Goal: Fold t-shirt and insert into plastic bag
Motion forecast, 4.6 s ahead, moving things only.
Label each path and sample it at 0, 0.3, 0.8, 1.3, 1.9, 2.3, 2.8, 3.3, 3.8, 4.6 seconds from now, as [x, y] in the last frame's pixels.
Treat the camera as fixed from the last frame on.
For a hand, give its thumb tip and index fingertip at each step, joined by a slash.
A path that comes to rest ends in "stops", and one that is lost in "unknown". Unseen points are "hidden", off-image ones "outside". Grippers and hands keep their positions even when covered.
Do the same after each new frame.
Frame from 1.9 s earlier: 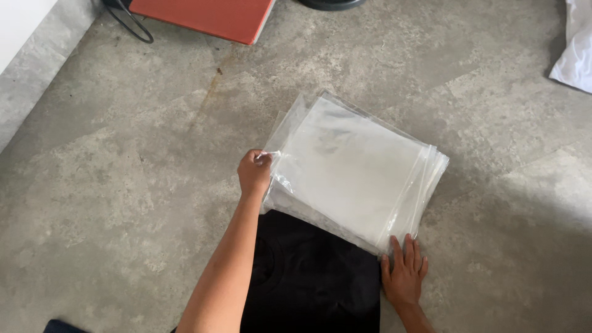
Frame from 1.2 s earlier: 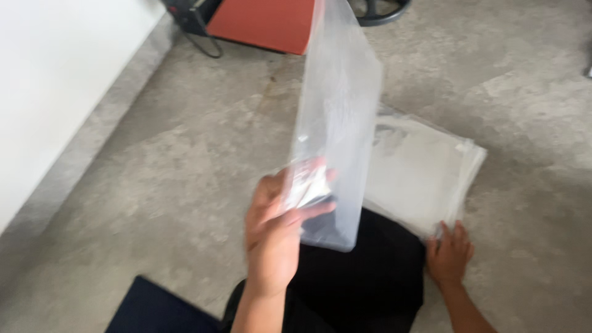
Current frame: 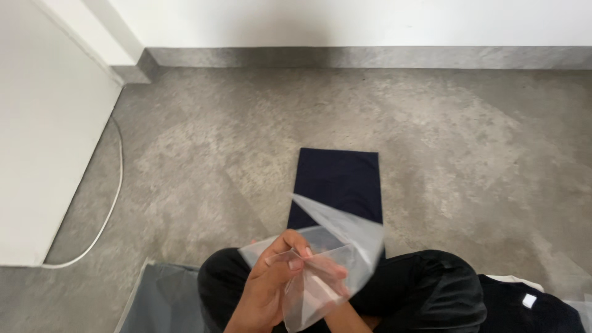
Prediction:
clear plastic zip bag: [324, 254] [298, 214] [260, 180] [252, 179] [239, 159] [239, 159] [239, 159] [239, 159] [243, 164] [291, 153]
folded navy t-shirt: [338, 203] [338, 203] [338, 203] [338, 203] [338, 200] [343, 199] [357, 185] [362, 186] [421, 163] [384, 194]
left hand: [296, 258]/[302, 257] [201, 212]/[199, 206] [207, 195]/[178, 202] [300, 205]/[286, 192] [298, 179]/[291, 169] [318, 161]/[308, 161] [352, 149]/[347, 156] [316, 167]/[311, 163] [275, 194]/[273, 187] [310, 199]/[303, 180]
right hand: [311, 271]/[327, 266] [345, 231]/[338, 220] [312, 189]/[318, 184] [348, 195]/[358, 186] [367, 181]/[376, 179] [373, 175]/[386, 163] [355, 175]/[354, 156] [371, 166]/[371, 166] [434, 169]/[437, 171] [350, 192]/[346, 193]

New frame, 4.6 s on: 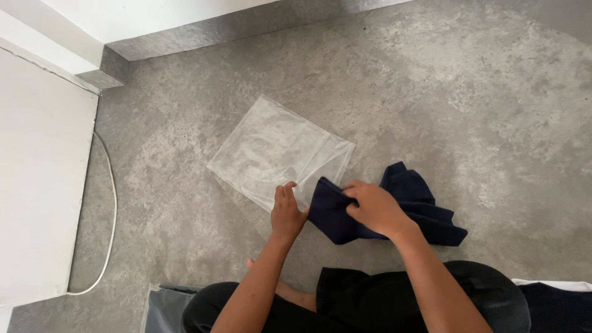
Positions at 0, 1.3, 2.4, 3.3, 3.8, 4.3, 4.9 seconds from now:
clear plastic zip bag: [278, 155] [296, 163] [283, 188] [285, 147] [291, 149] [303, 138] [310, 126]
folded navy t-shirt: [393, 209] [389, 209] [358, 210] [335, 189] [342, 193] [328, 199] [326, 192]
left hand: [308, 209]/[295, 188] [328, 204]/[322, 204] [274, 232]/[265, 235] [295, 227]/[285, 220] [301, 220]/[296, 223] [288, 206]/[287, 208] [299, 201]/[274, 182]
right hand: [348, 207]/[345, 206] [329, 209]/[331, 204] [309, 246]/[307, 231] [285, 203]/[276, 189] [351, 190]/[363, 166] [370, 217]/[378, 212] [371, 174]/[380, 168]

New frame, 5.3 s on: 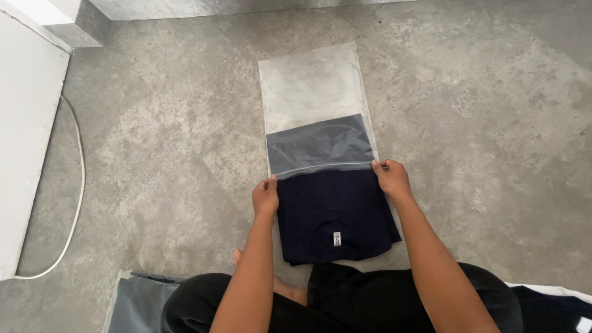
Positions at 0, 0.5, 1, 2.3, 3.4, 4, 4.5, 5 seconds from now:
clear plastic zip bag: [316, 111] [330, 131] [333, 161] [339, 169] [336, 161] stops
folded navy t-shirt: [328, 187] [328, 187] [328, 187] [339, 178] [336, 160] stops
left hand: [278, 178]/[272, 180] [280, 189]/[278, 189] [283, 225]/[281, 226] [290, 226]/[283, 224] [333, 205]/[325, 178] [328, 123]/[321, 102] [338, 183]/[332, 161] [331, 216]/[324, 202]
right hand: [371, 162]/[375, 167] [388, 183]/[389, 182] [400, 217]/[398, 216] [393, 229]/[399, 225] [363, 175]/[371, 157] [331, 161]/[338, 138] [345, 170]/[346, 146] [353, 217]/[357, 189]

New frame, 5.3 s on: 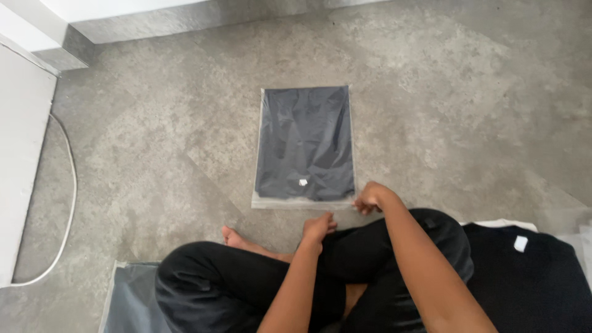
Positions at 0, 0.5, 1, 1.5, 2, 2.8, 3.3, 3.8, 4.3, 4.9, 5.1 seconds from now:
clear plastic zip bag: [304, 146] [303, 144] [304, 148] [305, 148] [308, 150] [308, 149] [310, 150] [310, 151] [308, 151] [318, 162] [318, 160]
folded navy t-shirt: [304, 144] [303, 142] [303, 146] [304, 147] [307, 148] [307, 148] [309, 148] [310, 149] [307, 150] [318, 160] [318, 158]
left hand: [331, 214]/[329, 220] [349, 200]/[348, 207] [347, 205]/[343, 209] [346, 204]/[341, 209] [338, 204]/[335, 208] [326, 204]/[324, 210] [316, 206]/[316, 210] [314, 207]/[313, 211] [303, 190]/[290, 178] [309, 175]/[293, 154] [309, 173]/[292, 153]
right hand: [354, 204]/[358, 209] [357, 199]/[359, 202] [354, 207]/[356, 207] [354, 207]/[357, 205] [356, 206]/[360, 205] [361, 206]/[364, 207] [363, 204]/[367, 204] [364, 208]/[369, 208] [320, 205]/[322, 181] [296, 129]/[302, 105] [290, 132]/[293, 109]

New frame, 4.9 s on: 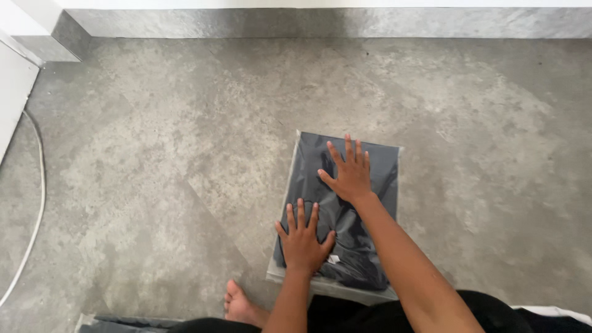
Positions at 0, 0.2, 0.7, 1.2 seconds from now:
left hand: [334, 231]/[316, 203] [332, 227]/[313, 199] [331, 231]/[313, 203] [290, 228]/[278, 224]
right hand: [321, 172]/[330, 144] [311, 171]/[316, 145] [339, 214]/[349, 191] [356, 241]/[373, 232]

